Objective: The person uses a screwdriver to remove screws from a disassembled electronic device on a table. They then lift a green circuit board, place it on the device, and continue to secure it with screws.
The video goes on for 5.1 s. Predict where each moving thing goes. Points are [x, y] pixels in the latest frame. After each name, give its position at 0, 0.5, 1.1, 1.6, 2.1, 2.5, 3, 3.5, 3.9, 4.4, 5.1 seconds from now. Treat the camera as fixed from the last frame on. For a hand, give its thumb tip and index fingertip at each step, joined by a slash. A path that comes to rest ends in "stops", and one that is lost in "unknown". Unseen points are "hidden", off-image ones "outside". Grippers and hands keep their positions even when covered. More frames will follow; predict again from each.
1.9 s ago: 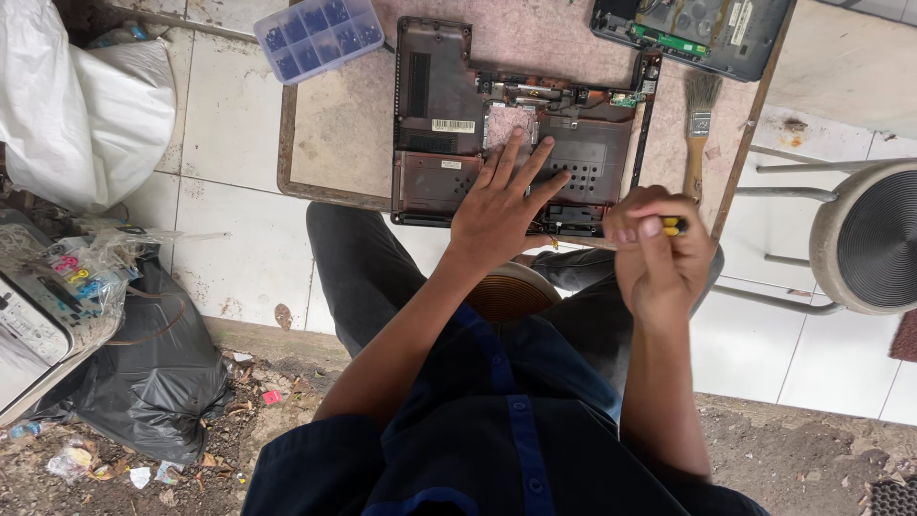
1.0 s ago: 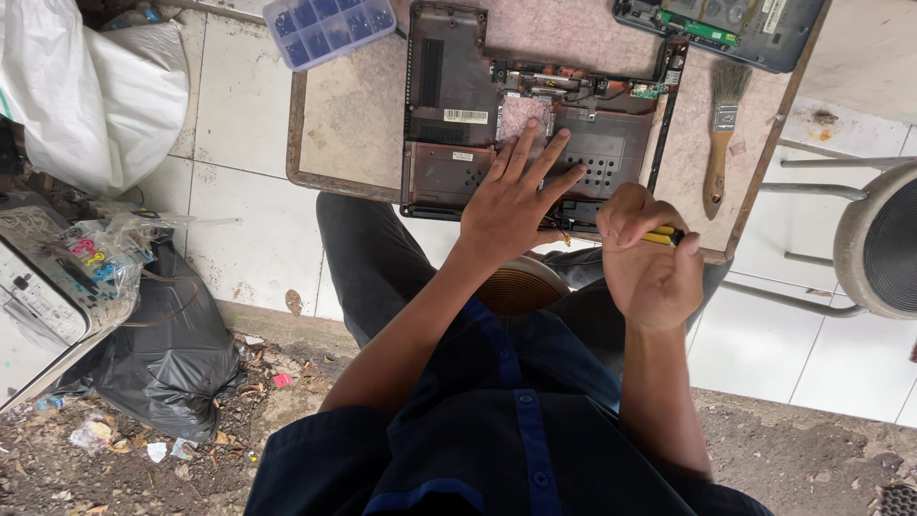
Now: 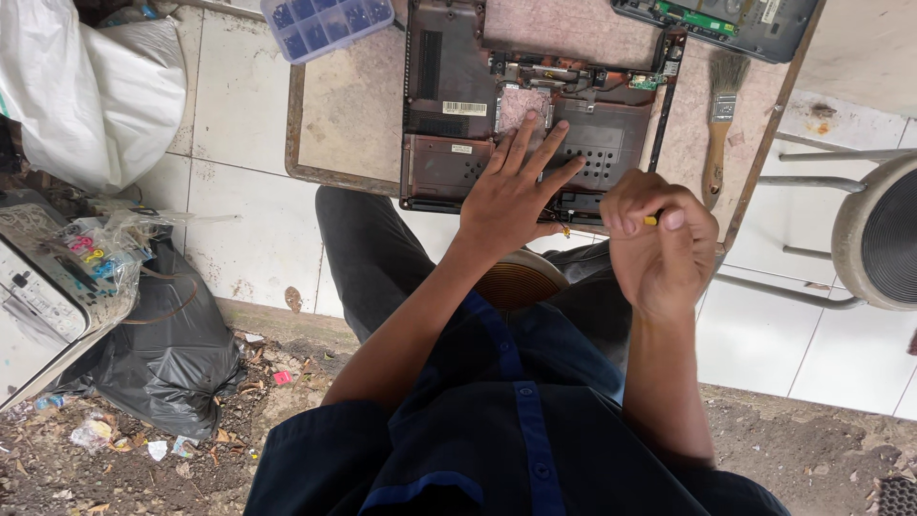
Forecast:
small yellow and black screwdriver with a long thin shaft: [649, 221] [631, 222] [682, 213] [668, 214] [654, 215] [634, 157] [619, 113] [603, 94] [619, 93] [650, 88] [647, 102]
left hand: [560, 231]/[583, 162] [561, 231]/[584, 161] [561, 231]/[583, 163] [562, 230]/[583, 158] [565, 233]/[582, 160] [565, 233]/[584, 161] [557, 84]/[563, 70] [541, 82]/[552, 69] [558, 92]/[566, 69] [559, 84]/[555, 78] [556, 83]/[552, 76]
right hand: [673, 210]/[634, 216] [657, 234]/[633, 212] [706, 207]/[664, 225] [714, 184]/[710, 209] [676, 221]/[676, 210] [745, 179]/[719, 163] [609, 105]/[606, 85] [601, 98]/[591, 83] [599, 91]/[600, 83] [617, 73]/[626, 55] [633, 87]/[623, 76]

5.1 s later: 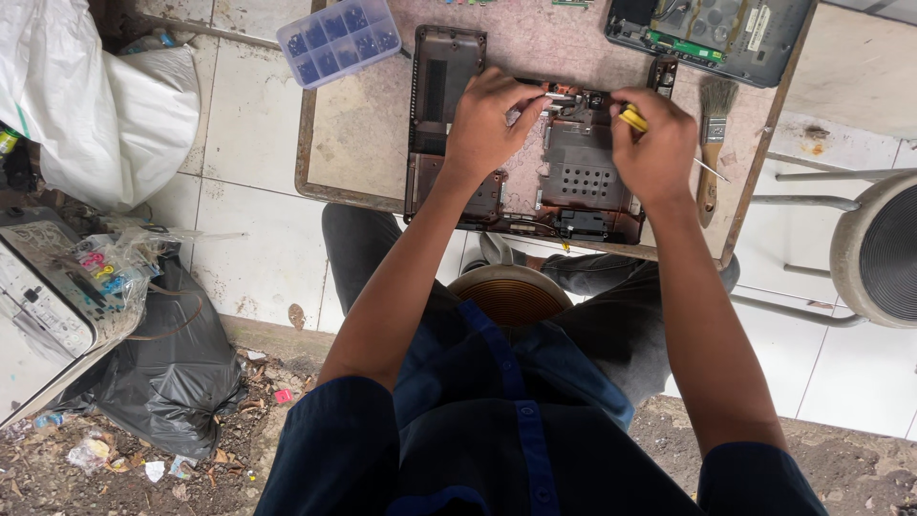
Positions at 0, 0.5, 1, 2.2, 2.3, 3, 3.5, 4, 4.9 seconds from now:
small yellow and black screwdriver with a long thin shaft: [635, 120] [598, 132] stops
left hand: [547, 102]/[543, 96] [541, 85]/[530, 83] [532, 83]/[522, 90] [538, 111]/[539, 112] [539, 100]/[539, 100] [542, 78]/[538, 84] [520, 86]/[532, 89] [534, 89]/[530, 87] [526, 100]/[520, 93]
right hand: [620, 106]/[611, 96] [599, 135]/[587, 97] [595, 138]/[586, 95] [593, 132]/[582, 96] [592, 132]/[583, 96] [590, 137]/[585, 97] [591, 133]/[583, 94] stops

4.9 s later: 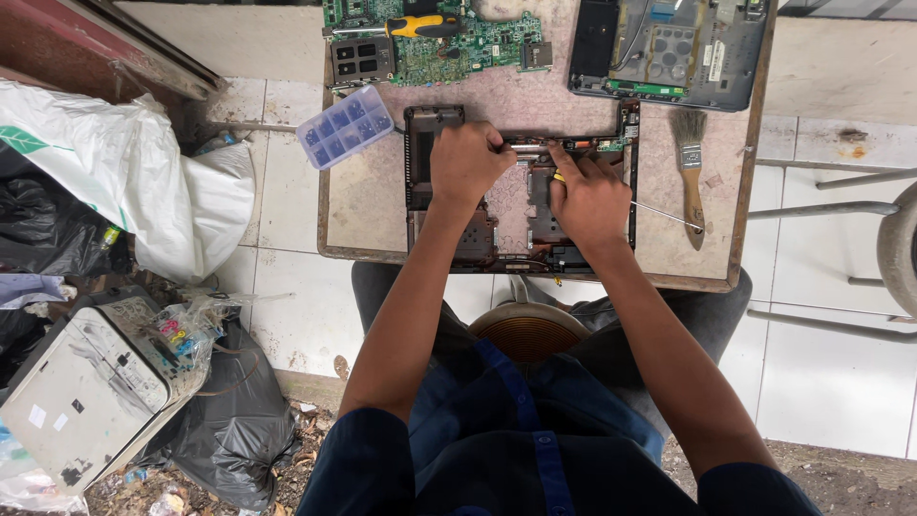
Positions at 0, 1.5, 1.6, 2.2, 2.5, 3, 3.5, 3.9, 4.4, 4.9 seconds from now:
small yellow and black screwdriver with a long thin shaft: [560, 176] [575, 178] [588, 182] [585, 191] [584, 193] [561, 213] stops
left hand: [507, 155]/[502, 149] [539, 194]/[537, 192] [540, 197]/[540, 192] [551, 201]/[547, 194] [537, 194]/[538, 188] [532, 181]/[540, 177] [525, 171]/[531, 166] [521, 156]/[525, 151] [505, 141]/[506, 145] [525, 141]/[513, 144]
right hand: [563, 174]/[551, 140] [567, 183]/[571, 166] [574, 184]/[580, 168] [579, 183]/[579, 170] [563, 177]/[568, 162] [581, 171]/[573, 151] [578, 179]/[557, 164] [577, 181]/[558, 156] stops

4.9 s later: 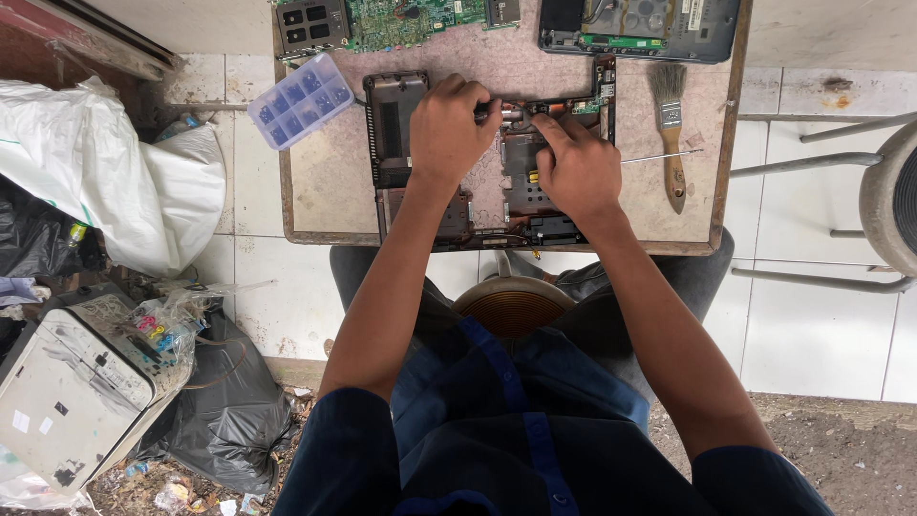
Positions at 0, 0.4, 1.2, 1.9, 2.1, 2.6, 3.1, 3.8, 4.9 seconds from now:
left hand: [495, 103]/[482, 107] [493, 101]/[482, 105] [487, 105]/[480, 110] [478, 115]/[480, 110] [479, 122]/[481, 119] [469, 118]/[470, 115] [465, 120]/[462, 119] [469, 122]/[480, 114] [485, 117]/[484, 122]
right hand: [552, 147]/[534, 117] [552, 147]/[533, 117] [544, 145]/[521, 106] stops

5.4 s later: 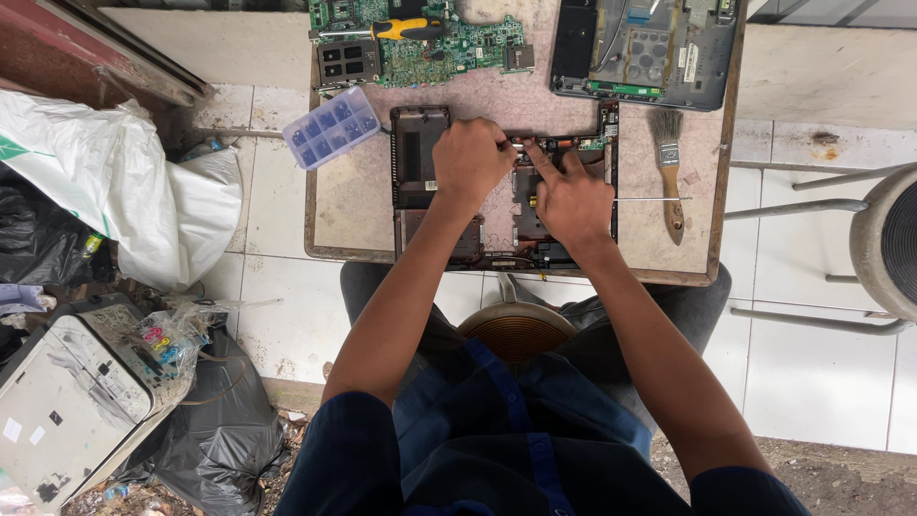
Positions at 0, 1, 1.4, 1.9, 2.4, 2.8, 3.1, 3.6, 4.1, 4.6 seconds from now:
left hand: [505, 151]/[505, 150] [497, 149]/[499, 147] [494, 144]/[494, 141] [465, 150]/[473, 139] [470, 156]/[475, 148] [465, 154]/[472, 146] [471, 153]/[474, 145] [477, 161]/[475, 150] [469, 154]/[471, 146] [466, 142]/[469, 137]
right hand: [551, 179]/[528, 140] [546, 177]/[529, 146] [550, 179]/[531, 148] [548, 179]/[529, 147] [552, 177]/[542, 161] stops

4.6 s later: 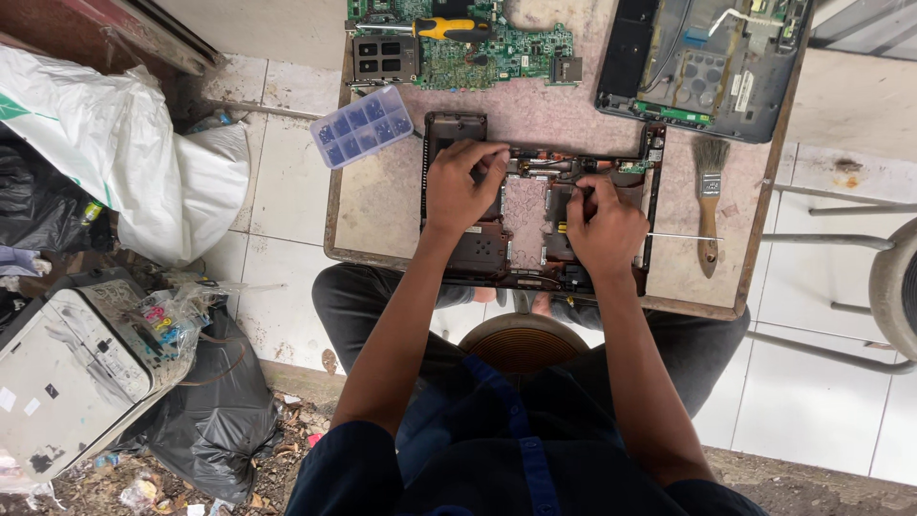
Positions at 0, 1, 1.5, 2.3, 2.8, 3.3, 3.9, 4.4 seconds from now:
left hand: [507, 155]/[511, 149] [509, 153]/[507, 148] [537, 169]/[541, 169] [563, 182]/[564, 185] [576, 196]/[580, 187] [571, 214]/[580, 201] [554, 195]/[576, 177] [556, 195]/[570, 182]
right hand: [582, 192]/[580, 186] [581, 193]/[578, 186] [577, 194]/[579, 188] [598, 189]/[604, 162] [592, 184]/[590, 175] [583, 185]/[585, 181] [585, 193]/[585, 187] [594, 198]/[591, 187]

